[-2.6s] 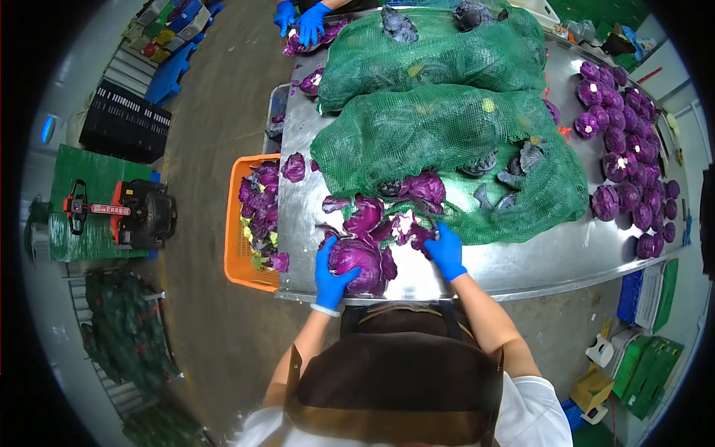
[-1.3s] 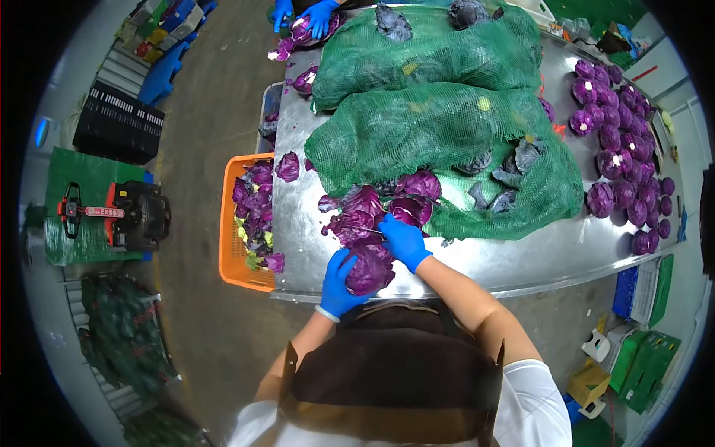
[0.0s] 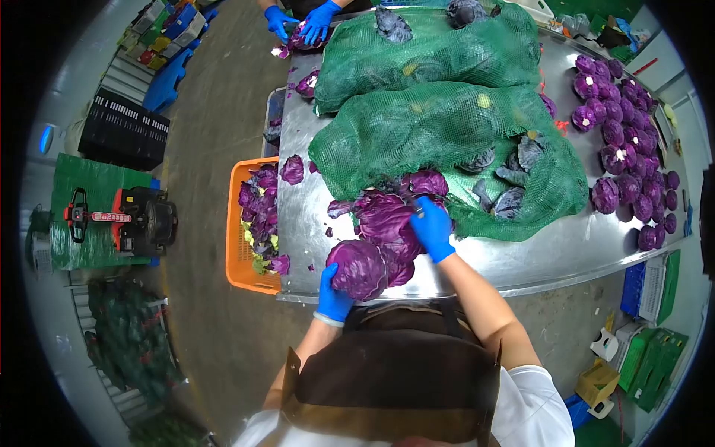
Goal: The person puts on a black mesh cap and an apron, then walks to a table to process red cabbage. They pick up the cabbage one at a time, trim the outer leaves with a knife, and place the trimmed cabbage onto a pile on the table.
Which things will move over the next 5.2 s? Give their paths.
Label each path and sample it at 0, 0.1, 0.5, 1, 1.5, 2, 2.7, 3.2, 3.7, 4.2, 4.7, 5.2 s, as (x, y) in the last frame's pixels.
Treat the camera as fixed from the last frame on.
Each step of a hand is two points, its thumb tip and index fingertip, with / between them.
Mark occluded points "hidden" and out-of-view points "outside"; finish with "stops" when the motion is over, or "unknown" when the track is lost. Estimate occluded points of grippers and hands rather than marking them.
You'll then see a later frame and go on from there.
red cabbage head: (357, 269) (355, 263) (364, 261) (368, 264) (358, 258) (367, 256) (367, 243) (368, 257) (373, 245) (377, 247) (377, 275) (357, 273)
trimming knife: (414, 208) (412, 209) (366, 233) (388, 237) (395, 239) (391, 198) (382, 235) (384, 227) (390, 225) (389, 210) (387, 208) (436, 219)
left hand: (332, 263)/(350, 251) (330, 260)/(352, 247) (340, 256)/(364, 248) (346, 258)/(367, 250) (341, 268)/(372, 271) (374, 284)/(354, 235) (389, 259)/(346, 225) (372, 284)/(347, 252) (379, 238)/(353, 215) (380, 250)/(357, 230) (378, 284)/(351, 265) (346, 287)/(336, 238)
right hand: (411, 218)/(411, 206) (404, 226)/(410, 203) (371, 270)/(375, 240) (390, 249)/(394, 242) (391, 244)/(396, 229) (389, 220)/(397, 212) (401, 252)/(383, 231) (383, 230)/(391, 226) (386, 231)/(396, 231) (391, 224)/(399, 222) (394, 226)/(401, 223) (426, 228)/(436, 211)

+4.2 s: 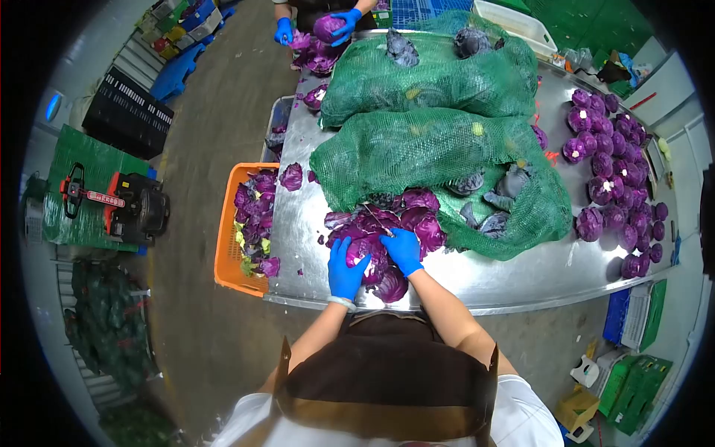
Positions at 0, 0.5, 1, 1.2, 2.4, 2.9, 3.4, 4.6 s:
red cabbage head: (365, 257) (362, 289) (356, 283) (366, 278) (395, 268) (388, 278) (383, 283) (379, 272)
trimming knife: (380, 223) (378, 221) (423, 234) (385, 261) (389, 247) (387, 258) (425, 248) (479, 202)
left hand: (368, 259)/(349, 239) (364, 292)/(339, 272) (335, 288)/(329, 243) (333, 285)/(332, 230) (354, 258)/(364, 237) (356, 258)/(367, 251) (352, 263)/(369, 262) (347, 252)/(371, 251)
right hand: (381, 237)/(388, 236) (383, 239)/(390, 236) (413, 241)/(424, 227) (377, 276)/(380, 241) (392, 284)/(395, 257) (392, 291)/(396, 259) (419, 281)/(415, 273) (439, 222)/(442, 215)

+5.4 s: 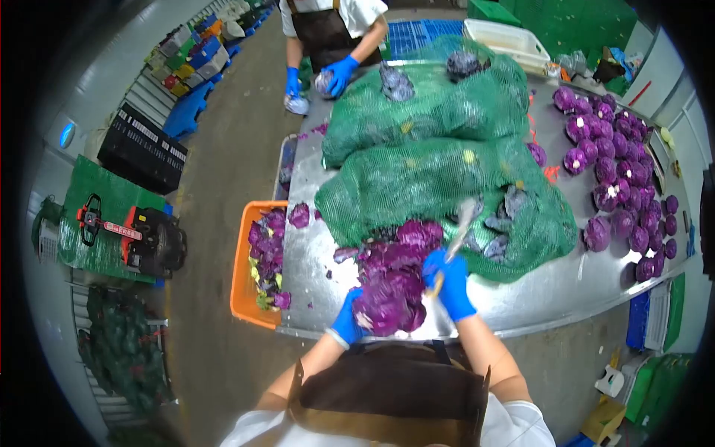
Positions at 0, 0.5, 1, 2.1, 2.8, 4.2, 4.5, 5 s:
red cabbage head: (380, 307) (481, 312) (587, 287) (621, 253) stops
red cabbage head: hidden hidden hidden (463, 165) (358, 290) (355, 286) (326, 292) (345, 293)
trimming knife: (455, 242) (529, 289) (569, 315) (506, 163) (393, 282) (379, 290) (396, 302) (352, 272)
pile of loose purple cabbage leaves: (393, 256) (393, 256) (361, 271) (266, 254) stops
left hand: (363, 289)/(383, 288) (443, 317)/(446, 299) (384, 305)/(398, 289) (456, 179)/(445, 145) (365, 306)/(340, 272) (362, 301)/(339, 276) (321, 306)/(303, 286) (356, 304)/(330, 279)
right hand: (426, 266)/(424, 266) (498, 310)/(487, 297) (576, 303)/(574, 293) (493, 173)/(491, 155) (398, 300)/(399, 284) (384, 301)/(385, 297) (406, 315)/(409, 311) (364, 289)/(363, 277)

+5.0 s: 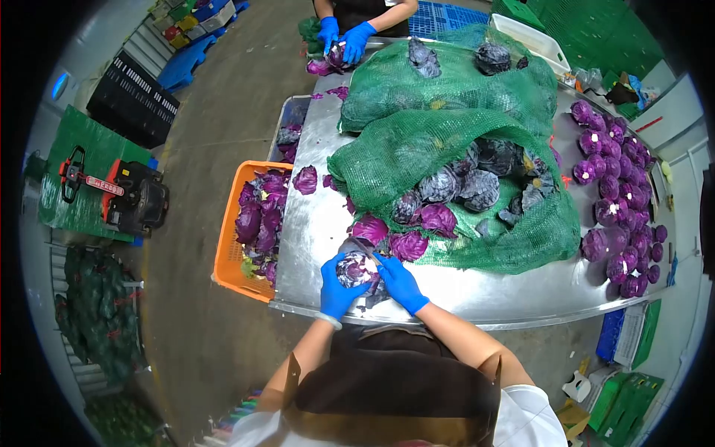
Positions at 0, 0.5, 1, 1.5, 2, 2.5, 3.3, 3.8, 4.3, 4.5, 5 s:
red cabbage head: (356, 272) (349, 286) (348, 272) (357, 276) (354, 267) (358, 278) (355, 273) (343, 294) (356, 296) (362, 292) (356, 291)
trimming knife: (365, 249) (388, 245) (361, 256) (367, 249) (350, 249) (375, 242) (376, 243) (353, 277) (369, 264) (375, 259) hidden
left hand: (368, 285)/(341, 255) (347, 306)/(336, 271) (354, 283)/(326, 260) (367, 296)/(342, 263) (366, 281)/(335, 253) (371, 298)/(342, 264) (331, 259)/(329, 259) (309, 254)/(313, 259) (354, 294)/(346, 274) (357, 291)/(354, 272) (365, 309)/(344, 274)
right hand: (378, 269)/(376, 255) (385, 253)/(390, 241) (366, 273)/(367, 255) (378, 253)/(379, 241) (365, 266)/(360, 250) (379, 250)/(381, 239) (369, 273)/(374, 257) (360, 298)/(357, 282) (357, 279)/(363, 271) (380, 268)/(382, 261) (368, 298)/(365, 279)

